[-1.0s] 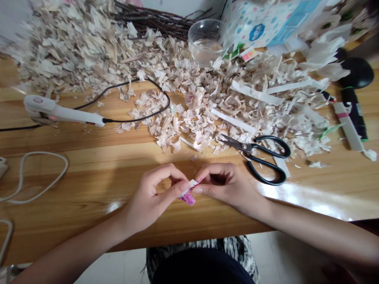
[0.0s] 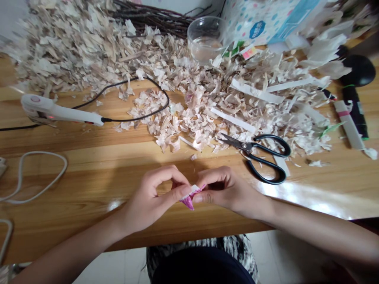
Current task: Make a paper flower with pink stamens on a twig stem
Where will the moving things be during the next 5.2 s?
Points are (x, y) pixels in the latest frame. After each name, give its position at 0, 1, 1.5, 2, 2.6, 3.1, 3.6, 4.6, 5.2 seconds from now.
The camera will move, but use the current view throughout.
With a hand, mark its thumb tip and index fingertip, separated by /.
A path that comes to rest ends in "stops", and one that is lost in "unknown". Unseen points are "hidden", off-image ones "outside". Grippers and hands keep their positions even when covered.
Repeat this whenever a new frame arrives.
pink fringed paper strip with white edge: (191, 195) (194, 201) (184, 185) (192, 191) (188, 189) (191, 194) (194, 198) (184, 187) (188, 189)
left hand: (190, 187)/(189, 194) (193, 192)/(194, 199) (183, 179)/(184, 184) (191, 190)/(191, 188) (190, 183)/(187, 188) (191, 187)/(189, 192) (193, 192)/(193, 197) (186, 178)/(182, 185) (189, 183)/(185, 188)
right hand: (193, 208)/(191, 204) (195, 223)/(207, 203) (196, 184)/(199, 184) (189, 196)/(193, 197) (191, 189)/(193, 194) (191, 201)/(200, 197) (193, 214)/(207, 198) (192, 191)/(187, 190) (190, 191)/(192, 197)

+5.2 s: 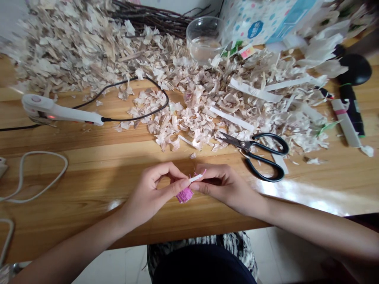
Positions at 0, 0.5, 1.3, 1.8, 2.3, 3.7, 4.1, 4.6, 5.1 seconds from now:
pink fringed paper strip with white edge: (188, 187) (191, 192) (187, 186) (188, 189) (190, 192) (192, 196) (193, 196) (190, 193) (188, 191)
left hand: (189, 180)/(185, 186) (192, 185)/(188, 191) (189, 179)/(188, 184) (189, 181)/(189, 185) (191, 184)/(191, 188) (195, 188)/(193, 194) (195, 188)/(193, 194) (191, 185)/(190, 191) (189, 184)/(190, 186)
right hand: (190, 188)/(192, 194) (191, 197)/(202, 191) (203, 188)/(220, 191) (189, 193)/(189, 193) (191, 203)/(194, 193) (187, 205)/(202, 197) (188, 204)/(204, 196) (191, 205)/(200, 201) (192, 212)/(210, 199)

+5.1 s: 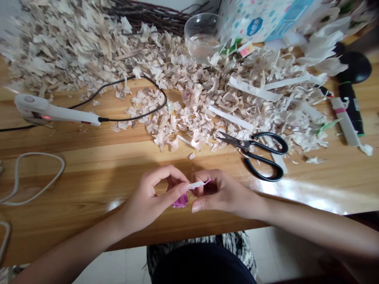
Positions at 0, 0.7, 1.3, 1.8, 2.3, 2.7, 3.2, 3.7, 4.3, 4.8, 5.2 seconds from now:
pink fringed paper strip with white edge: (187, 192) (189, 190) (193, 193) (193, 193) (191, 192) (191, 193) (189, 183) (188, 179) (186, 179) (188, 184) (190, 187)
left hand: (188, 185)/(189, 187) (188, 186)/(190, 189) (192, 188)/(194, 191) (193, 189)/(193, 192) (191, 187)/(191, 191) (192, 187)/(192, 191) (186, 179)/(187, 180) (184, 177)/(184, 179) (183, 176)/(184, 181) (185, 183)/(186, 189) (188, 185)/(187, 192)
right hand: (190, 214)/(209, 200) (185, 203)/(179, 202) (188, 220)/(189, 208) (187, 216)/(194, 205) (188, 205)/(191, 203) (189, 207)/(196, 196) (194, 177)/(198, 182) (201, 176)/(204, 169) (205, 188)/(206, 185) (191, 192)/(189, 197) (190, 198)/(183, 198)

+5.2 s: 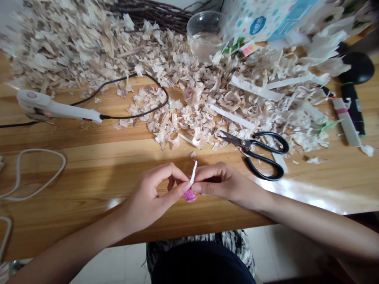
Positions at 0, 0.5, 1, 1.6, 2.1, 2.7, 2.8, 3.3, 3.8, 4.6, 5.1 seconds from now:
left hand: (189, 183)/(188, 190) (191, 187)/(191, 197) (192, 189)/(191, 198) (192, 188)/(191, 196) (186, 177)/(186, 184) (187, 179)/(186, 186) (187, 181)/(187, 187) (190, 184)/(189, 190) (192, 189)/(191, 196) (187, 181)/(188, 186) (189, 185)/(190, 189)
right hand: (191, 195)/(184, 195) (193, 201)/(193, 196) (192, 209)/(204, 197) (194, 213)/(205, 192) (192, 182)/(191, 189) (188, 190)/(185, 192) (188, 191)/(185, 196) (190, 201)/(192, 198) (191, 209)/(202, 200) (186, 198)/(183, 194) (189, 201)/(191, 198)

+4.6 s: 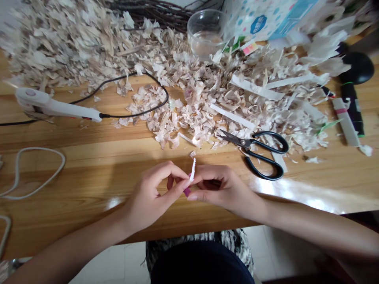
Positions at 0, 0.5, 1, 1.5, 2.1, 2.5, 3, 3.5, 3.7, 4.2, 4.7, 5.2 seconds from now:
pink fringed paper strip with white edge: (191, 178) (193, 183) (195, 186) (196, 187) (189, 177) (193, 179) (197, 183) (198, 184) (198, 184) (197, 183) (199, 185) (194, 182)
left hand: (186, 181)/(188, 185) (189, 184)/(189, 188) (191, 188)/(191, 194) (193, 189)/(192, 195) (186, 180)/(186, 183) (188, 185)/(189, 186) (193, 189)/(193, 190) (193, 190)/(194, 193) (193, 192)/(193, 193) (191, 188)/(193, 190) (193, 192)/(194, 195) (190, 185)/(190, 189)
right hand: (186, 197)/(182, 193) (189, 200)/(190, 197) (191, 214)/(195, 202) (192, 219)/(196, 202) (192, 193)/(197, 194) (186, 204)/(178, 200) (186, 213)/(190, 205) (187, 218)/(200, 204) (187, 219)/(201, 204) (187, 207)/(179, 204) (186, 211)/(192, 206) (191, 190)/(203, 195)

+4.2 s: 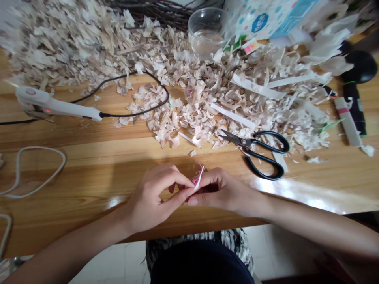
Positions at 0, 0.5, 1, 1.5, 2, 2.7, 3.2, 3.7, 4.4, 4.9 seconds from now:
pink fringed paper strip with white edge: (197, 182) (199, 184) (194, 181) (193, 180) (188, 175) (184, 171) (183, 171) (185, 175) (183, 178) (173, 166)
left hand: (191, 188)/(193, 190) (193, 191)/(194, 195) (190, 184)/(190, 188) (186, 178)/(183, 186) (186, 177)/(185, 176) (186, 175)/(183, 174) (186, 175)/(184, 176) (186, 175)/(185, 174) (183, 171)/(184, 168) (171, 157)/(172, 159)
right hand: (187, 206)/(179, 204) (185, 211)/(191, 206) (191, 190)/(203, 194) (196, 180)/(196, 179) (196, 174)/(201, 178) (192, 177)/(194, 180) (189, 184)/(192, 184) (188, 184)/(192, 185) (188, 187)/(190, 184) unknown

